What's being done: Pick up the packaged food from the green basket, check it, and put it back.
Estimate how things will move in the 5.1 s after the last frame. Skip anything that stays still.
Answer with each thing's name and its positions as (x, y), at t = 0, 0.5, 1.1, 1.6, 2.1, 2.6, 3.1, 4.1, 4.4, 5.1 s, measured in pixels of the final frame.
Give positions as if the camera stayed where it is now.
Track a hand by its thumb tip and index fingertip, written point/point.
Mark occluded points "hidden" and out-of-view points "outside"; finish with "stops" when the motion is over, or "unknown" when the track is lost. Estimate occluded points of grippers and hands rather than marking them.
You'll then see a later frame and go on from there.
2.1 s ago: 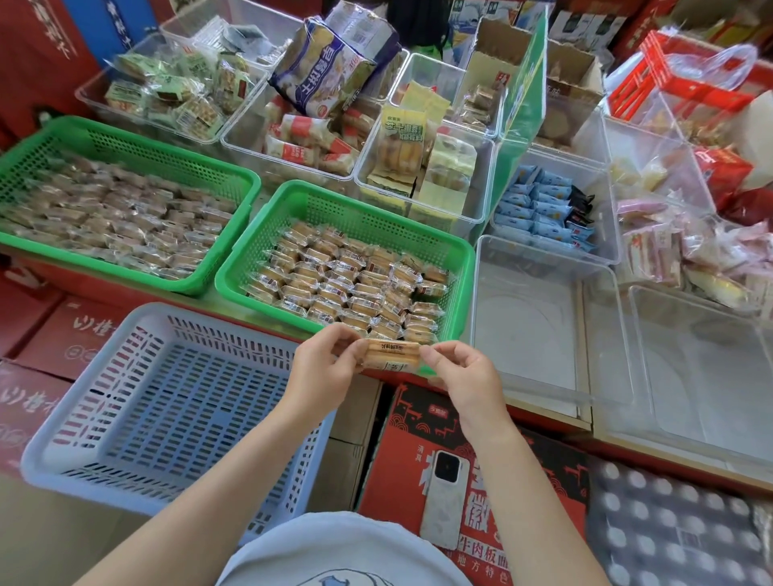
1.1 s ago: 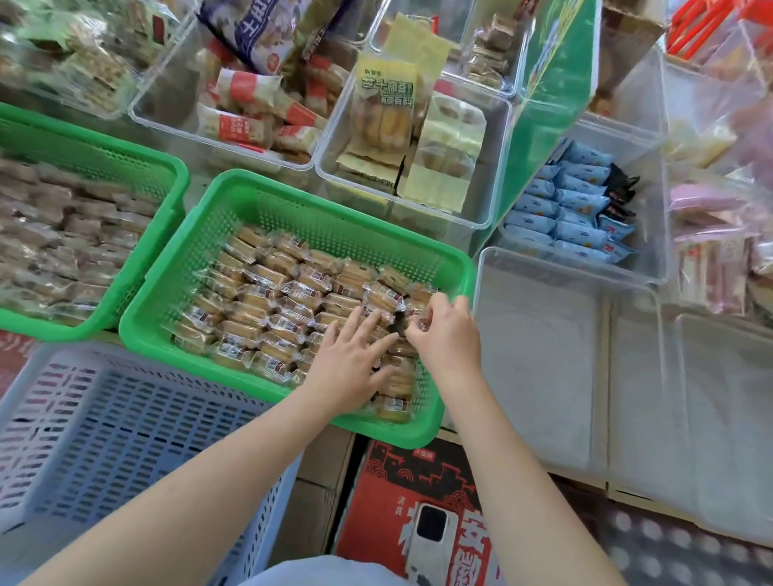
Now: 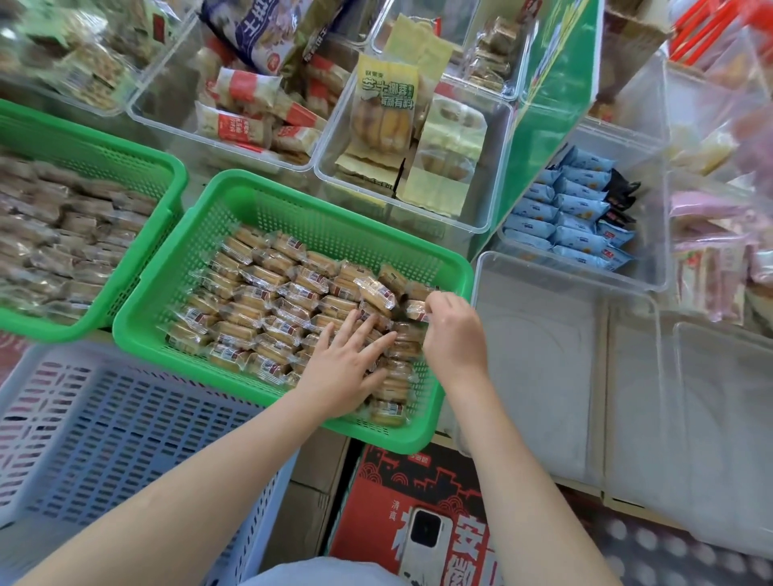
clear-wrapped cracker packet: (418, 311) (399, 380) (376, 482) (376, 487) (326, 480) (345, 464) (402, 356) (410, 312) (417, 314) (417, 314)
clear-wrapped cracker packet: (418, 291) (418, 291) (418, 291) (418, 291) (418, 291) (418, 291) (418, 291) (418, 291) (420, 289) (436, 307)
left hand: (390, 364)/(394, 323) (386, 387)/(392, 375) (321, 501)/(349, 471) (326, 565)/(320, 523) (275, 502)/(280, 505) (297, 459)/(296, 476) (367, 348)/(370, 349) (394, 338)/(396, 299) (404, 342)/(410, 304) (424, 333)/(404, 290)
right hand: (445, 324)/(430, 319) (439, 379)/(433, 384) (428, 471)/(406, 478) (419, 488)/(397, 491) (363, 492)/(362, 486) (367, 483)/(367, 474) (430, 370)/(432, 375) (427, 305)/(418, 311) (440, 291)/(432, 287) (464, 294)/(453, 292)

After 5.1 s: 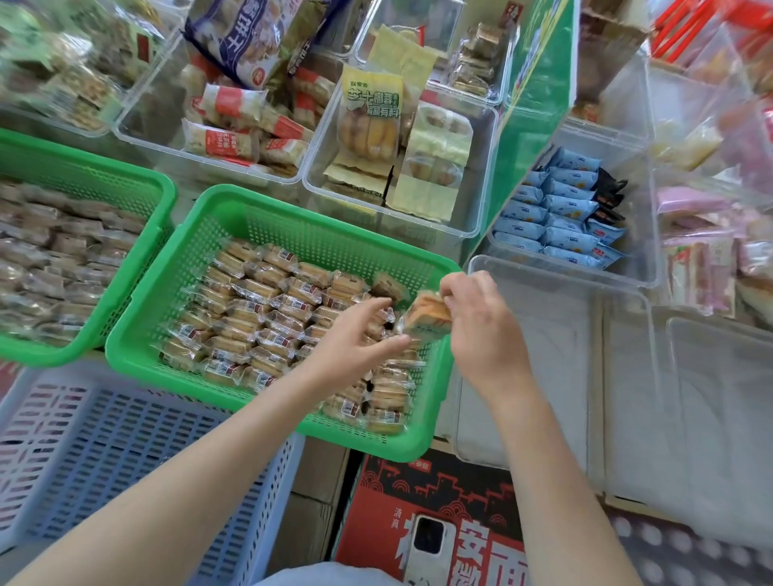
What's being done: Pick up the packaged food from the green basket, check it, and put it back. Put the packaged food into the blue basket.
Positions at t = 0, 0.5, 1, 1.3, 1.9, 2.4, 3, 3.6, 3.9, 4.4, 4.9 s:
clear-wrapped cracker packet: (428, 314) (365, 425) (315, 509) (267, 497) (235, 473) (244, 465) (244, 465) (244, 465) (244, 465) hidden hidden
clear-wrapped cracker packet: (343, 407) (343, 407) (343, 407) (343, 407) (343, 407) (343, 407) (343, 407) (341, 415) (348, 407) (338, 484) (341, 483)
left hand: (416, 341)/(396, 298) (375, 468)/(379, 431) outside/(320, 531) (247, 514)/(267, 487) (133, 519)/(152, 508) (160, 484)/(178, 478) (309, 465)/(308, 398) (325, 446)/(320, 387) (340, 442)/(324, 370) (324, 505)/(334, 451) (286, 508)/(295, 474)
right hand: (455, 301)/(443, 299) (405, 428)/(408, 385) (357, 523)/(364, 495) (253, 541)/(283, 483) (221, 480)/(247, 474) (252, 471)/(262, 464) (354, 414)/(365, 414) (358, 419)/(358, 421) (382, 414)/(377, 425) (367, 428)/(366, 446) (384, 418)/(368, 444)

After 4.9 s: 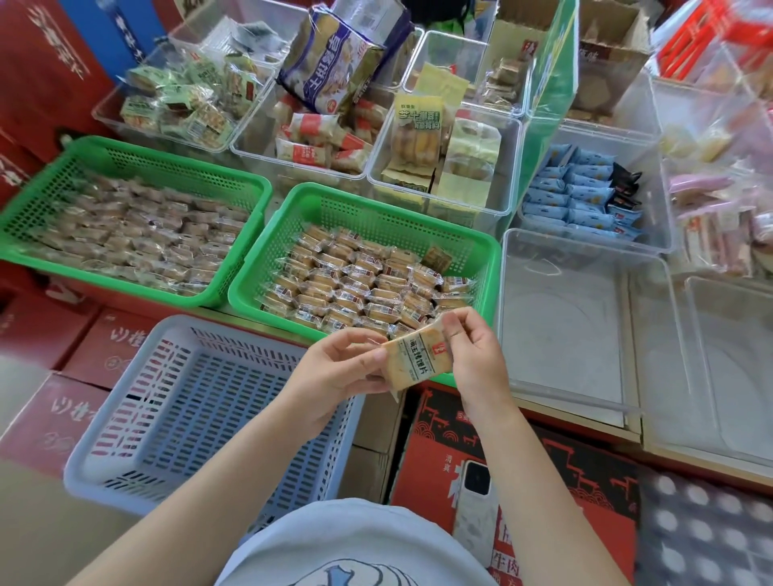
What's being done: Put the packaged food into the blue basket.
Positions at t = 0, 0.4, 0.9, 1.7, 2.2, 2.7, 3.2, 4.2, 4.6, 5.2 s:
clear-wrapped cracker packet: (418, 355) (422, 356) (429, 337) (403, 348) (417, 330) (392, 343) (398, 348) stops
clear-wrapped cracker packet: hidden hidden hidden hidden hidden hidden (407, 335) (409, 323) (398, 359) (409, 330)
left hand: (385, 356)/(386, 346) (384, 339)/(389, 343) (418, 360)/(399, 338) (375, 335)/(377, 344) (385, 325)/(388, 320) (384, 352)/(379, 333) (394, 355)/(394, 335) (396, 328)/(389, 286) (402, 354)/(405, 331) (378, 316)/(396, 314)
right hand: (447, 311)/(436, 330) (450, 318)/(438, 337) (467, 323)/(447, 334) (422, 345)/(426, 353) (438, 335)/(442, 339) (393, 338)/(404, 341) (425, 326)/(423, 329) (434, 324)/(429, 328) (411, 326)/(409, 327) (443, 305)/(440, 310)

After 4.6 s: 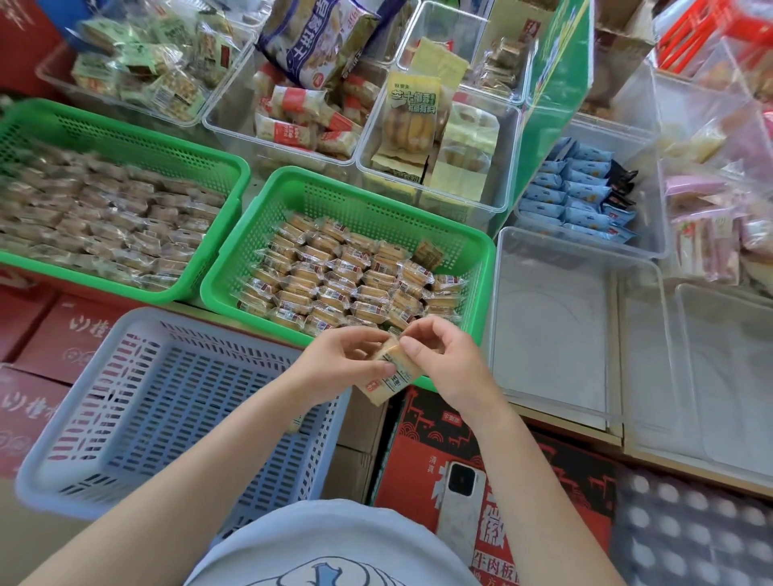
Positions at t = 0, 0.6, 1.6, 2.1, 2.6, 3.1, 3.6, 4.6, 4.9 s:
clear-wrapped cracker packet: (388, 370) (401, 341) (402, 337) (397, 349) (405, 350) (421, 325) (396, 329) stops
left hand: (392, 366)/(396, 340) (368, 328)/(387, 323) (371, 337)/(368, 341) (370, 326)/(368, 339) (374, 329)/(379, 333) (368, 334)/(369, 320) (385, 362)/(373, 332) (397, 353)/(391, 325) (396, 353)/(389, 326)
right hand: (403, 337)/(401, 338) (438, 315)/(434, 320) (432, 327)/(424, 334) (414, 333)/(399, 341) (433, 317)/(405, 351) (428, 336)/(435, 324) (405, 341)/(403, 328) (414, 317)/(411, 317) (416, 308)/(414, 315)

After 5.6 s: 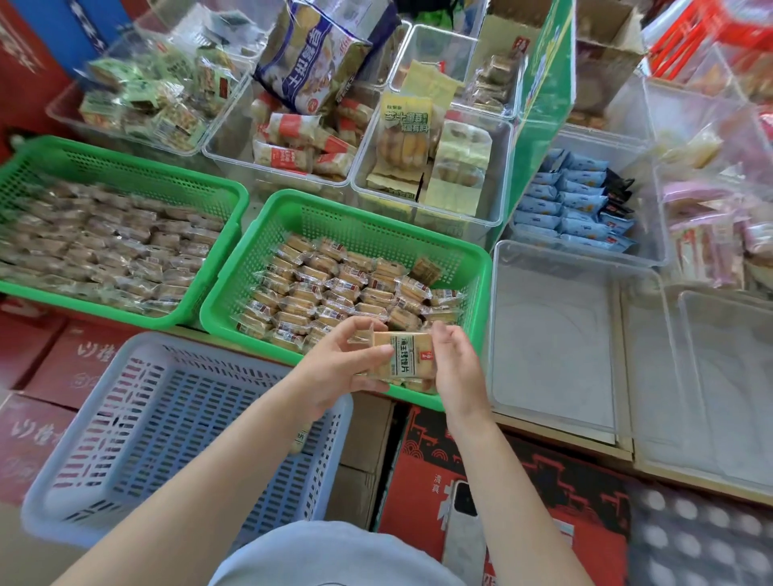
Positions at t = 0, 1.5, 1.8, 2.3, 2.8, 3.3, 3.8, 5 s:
clear-wrapped cracker packet: (403, 355) (418, 348) (402, 347) (404, 351) (399, 332) stops
clear-wrapped cracker packet: (405, 318) (405, 318) (405, 318) (405, 318) (405, 318) (403, 317) (405, 318) (395, 347)
left hand: (391, 348)/(388, 332) (389, 362)/(388, 360) (379, 345)/(382, 348) (373, 336)/(377, 338) (376, 352)/(369, 327) (386, 349)/(386, 318) (395, 350)/(395, 322) (373, 345)/(386, 330)
right hand: (439, 321)/(424, 341) (452, 339)/(441, 348) (430, 330)/(423, 337) (420, 351)/(430, 357) (402, 328)/(415, 336) (410, 321)/(409, 315) (416, 317)/(417, 318) (429, 316)/(420, 332)

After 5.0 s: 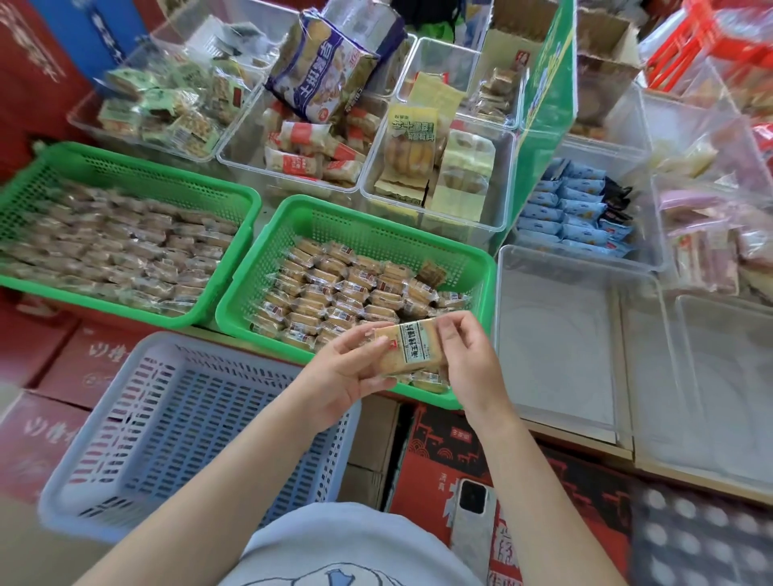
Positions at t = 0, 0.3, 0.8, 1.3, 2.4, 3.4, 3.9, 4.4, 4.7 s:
clear-wrapped cracker packet: (407, 346) (416, 353) (414, 361) (448, 363) (422, 349) (413, 327) (413, 321) (412, 312) (405, 316)
left hand: (388, 342)/(399, 329) (382, 342)/(403, 334) (380, 350)/(389, 352) (404, 351)/(412, 338) (391, 344)/(392, 351) (390, 317)/(387, 325) (391, 314)/(390, 319) (394, 335)/(386, 309) (393, 332)/(387, 306)
right hand: (440, 315)/(431, 331) (452, 323)/(441, 342) (445, 330)/(449, 342) (483, 333)/(464, 346) (454, 325)/(438, 335) (431, 330)/(436, 323) (427, 324)/(437, 324) (413, 304)/(430, 310) (406, 309)/(414, 312)

